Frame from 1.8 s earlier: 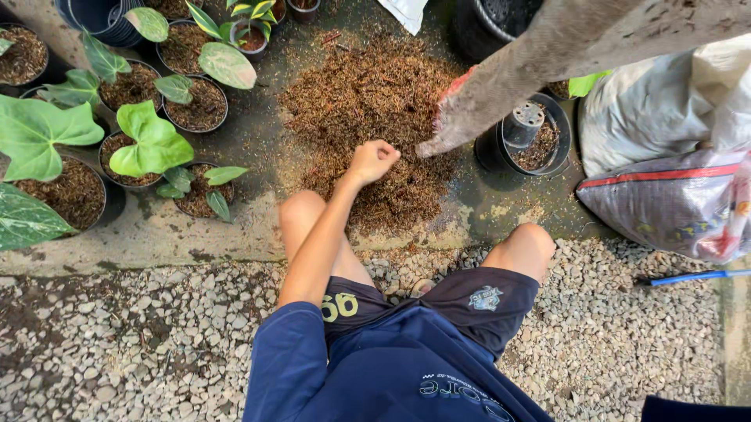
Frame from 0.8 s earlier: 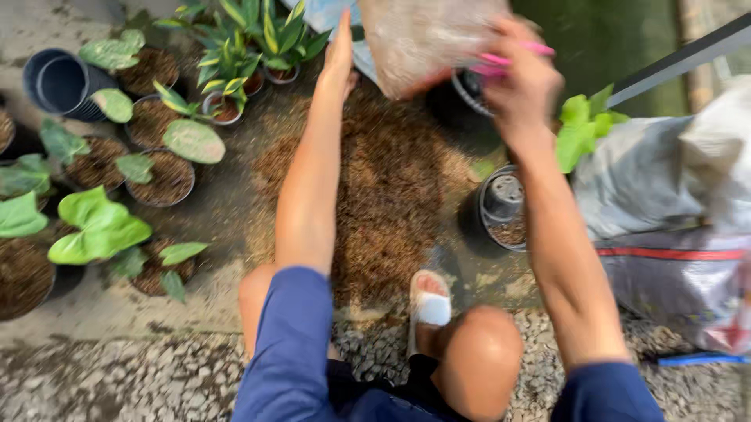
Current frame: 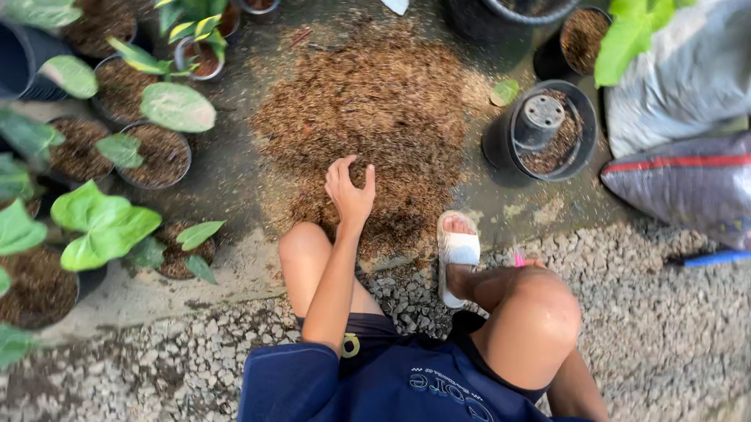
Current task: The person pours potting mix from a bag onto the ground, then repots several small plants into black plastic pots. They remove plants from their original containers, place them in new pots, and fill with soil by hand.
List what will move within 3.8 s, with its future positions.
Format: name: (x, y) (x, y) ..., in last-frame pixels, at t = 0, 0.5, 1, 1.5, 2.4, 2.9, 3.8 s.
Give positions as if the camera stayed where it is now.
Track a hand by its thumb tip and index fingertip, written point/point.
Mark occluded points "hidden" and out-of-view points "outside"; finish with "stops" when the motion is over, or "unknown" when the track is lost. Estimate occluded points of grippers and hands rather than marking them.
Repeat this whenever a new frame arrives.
pink scissors: (519, 259) (508, 233) (494, 218) stops
left hand: (372, 164)/(353, 152) (381, 173)/(368, 161) (312, 209)/(283, 210) (386, 191)/(348, 180) (374, 107)/(334, 60) (345, 171)/(294, 163) (406, 101)/(390, 87)
right hand: (511, 263)/(514, 259) (490, 234)/(506, 236) (430, 241)/(445, 191) (396, 209)/(400, 170) (393, 110)/(384, 43) (423, 172)/(435, 108) (447, 110)/(441, 91)

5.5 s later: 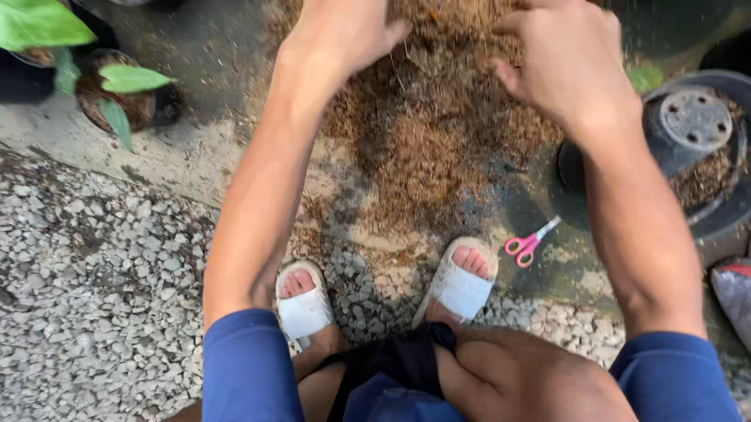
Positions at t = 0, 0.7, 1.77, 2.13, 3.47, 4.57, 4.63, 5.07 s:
small black plastic pot: hidden hidden outside outside outside (177, 43) stops
right hand: (505, 69)/(499, 36) (445, 3)/outside outside outside outside outside outside outside

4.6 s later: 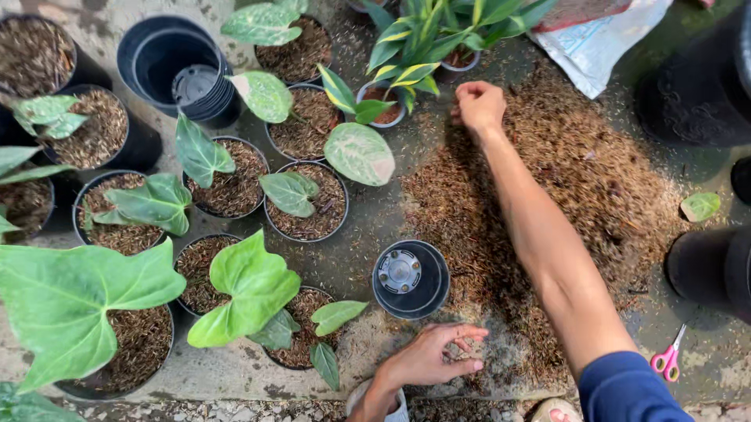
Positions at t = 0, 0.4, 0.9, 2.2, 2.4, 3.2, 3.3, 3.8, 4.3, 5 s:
small plant with yellow-striped leaves: (371, 97) (369, 98) (578, 277) (577, 349) (550, 345) (562, 361) (539, 356) (518, 344) (610, 382) (604, 383)
clear plastic cup: (381, 105) (382, 112) (473, 233) (470, 288) (460, 297) (443, 302) (434, 316) (408, 193) (392, 200) (392, 200)
left hand: (478, 368)/(487, 330) (477, 367)/(484, 330) (437, 284)/(426, 261) (477, 329)/(429, 268) (488, 324)/(451, 279) (478, 350)/(432, 283) (438, 355)/(391, 282) (420, 207)/(386, 170) (497, 260)/(527, 191) (408, 289)/(416, 244)
right hand: (454, 90)/(450, 90) (399, 121)/(400, 123) (485, 210)/(480, 209) (481, 263)/(460, 252) (460, 274)/(438, 258) (448, 277)/(426, 269) (446, 267)/(430, 261) (466, 252)/(447, 241) (564, 272)/(552, 238) (541, 278)/(523, 261)

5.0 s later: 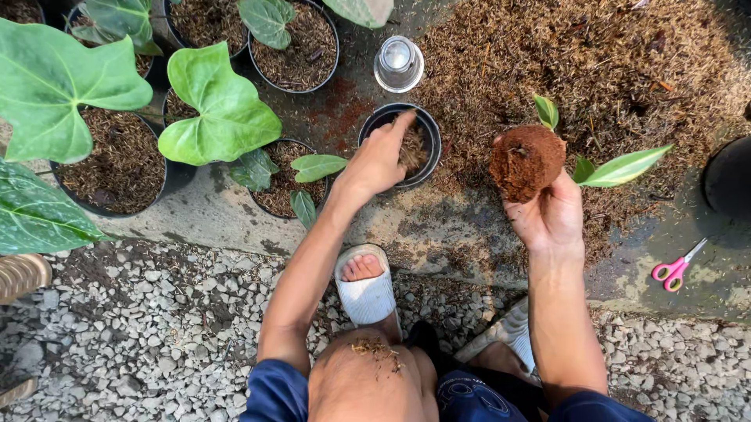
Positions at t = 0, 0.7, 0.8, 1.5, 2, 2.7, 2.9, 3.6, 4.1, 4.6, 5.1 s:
small plant with yellow-striped leaves: (546, 162) (532, 156) (514, 151) (404, 153) (427, 122) (424, 168) (426, 165) (404, 116) (407, 128) (415, 128) (420, 175)
left hand: (405, 163)/(418, 114) (457, 125)/(467, 55) (404, 129)/(393, 74) (402, 169)/(400, 139) (443, 157)/(412, 126) (431, 183)/(414, 158) (434, 181)/(415, 155) (422, 142)/(417, 123) (423, 166)/(417, 140) (438, 166)/(416, 141) (432, 184)/(424, 163)
right hand: (547, 152)/(532, 133) (540, 148)/(526, 137) (504, 142)/(493, 129) (407, 168)/(410, 136) (532, 191)/(518, 162) (445, 146)/(419, 114) (444, 127)/(422, 107) (466, 178)/(468, 152) (427, 208)/(422, 181) (507, 162)/(497, 154) (426, 138)/(400, 133)

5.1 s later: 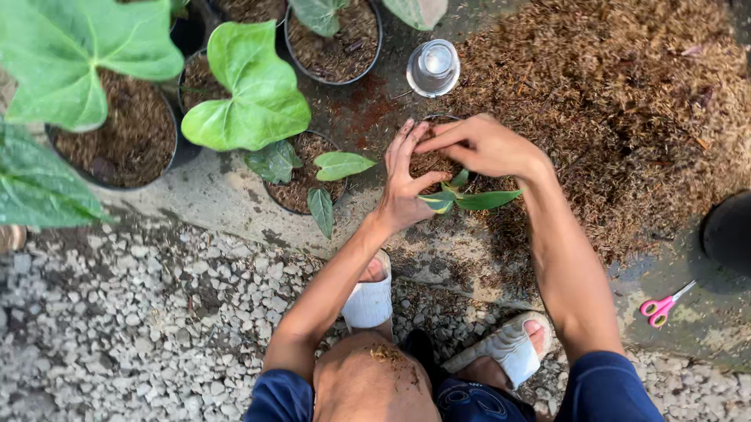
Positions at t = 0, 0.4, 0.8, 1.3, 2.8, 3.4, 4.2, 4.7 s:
small plant with yellow-striped leaves: (453, 191) (467, 161) (467, 161) (441, 168) (458, 149) (464, 140) (463, 169) (463, 169)
left hand: (450, 195)/(446, 173) (428, 126)/(432, 109) (457, 182)/(423, 123) (446, 169)/(440, 149) (451, 158)/(451, 148) (456, 189)/(446, 152) (407, 136)/(403, 101) (428, 141)/(435, 125)
right hand: (453, 148)/(428, 140) (499, 204)/(496, 178) (513, 203)/(507, 175) (477, 155)/(474, 118) (431, 222)/(447, 198) (506, 214)/(492, 196) (558, 147)/(560, 128) (456, 145)/(455, 126)

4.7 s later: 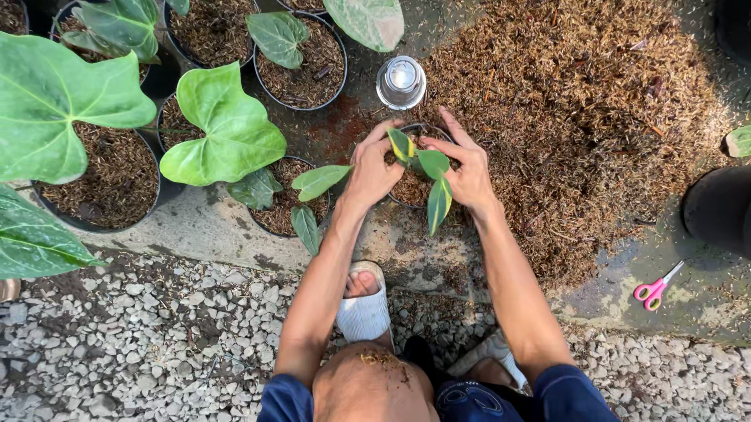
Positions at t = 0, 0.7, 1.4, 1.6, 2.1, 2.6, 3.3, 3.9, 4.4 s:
left hand: (405, 153)/(411, 137) (406, 177)/(396, 146) (384, 168)/(385, 148) (364, 158)/(361, 134) (401, 152)/(402, 130) (394, 132)/(394, 126) (394, 150)/(392, 134) (413, 158)/(415, 137) (409, 171)/(415, 138)
right hand: (432, 155)/(429, 137) (435, 164)/(432, 134) (449, 211)/(456, 191) (500, 180)/(496, 168) (458, 167)/(464, 135) (467, 193)/(469, 171) (460, 151)/(450, 130) (437, 161)/(430, 139) (438, 165)/(433, 138)

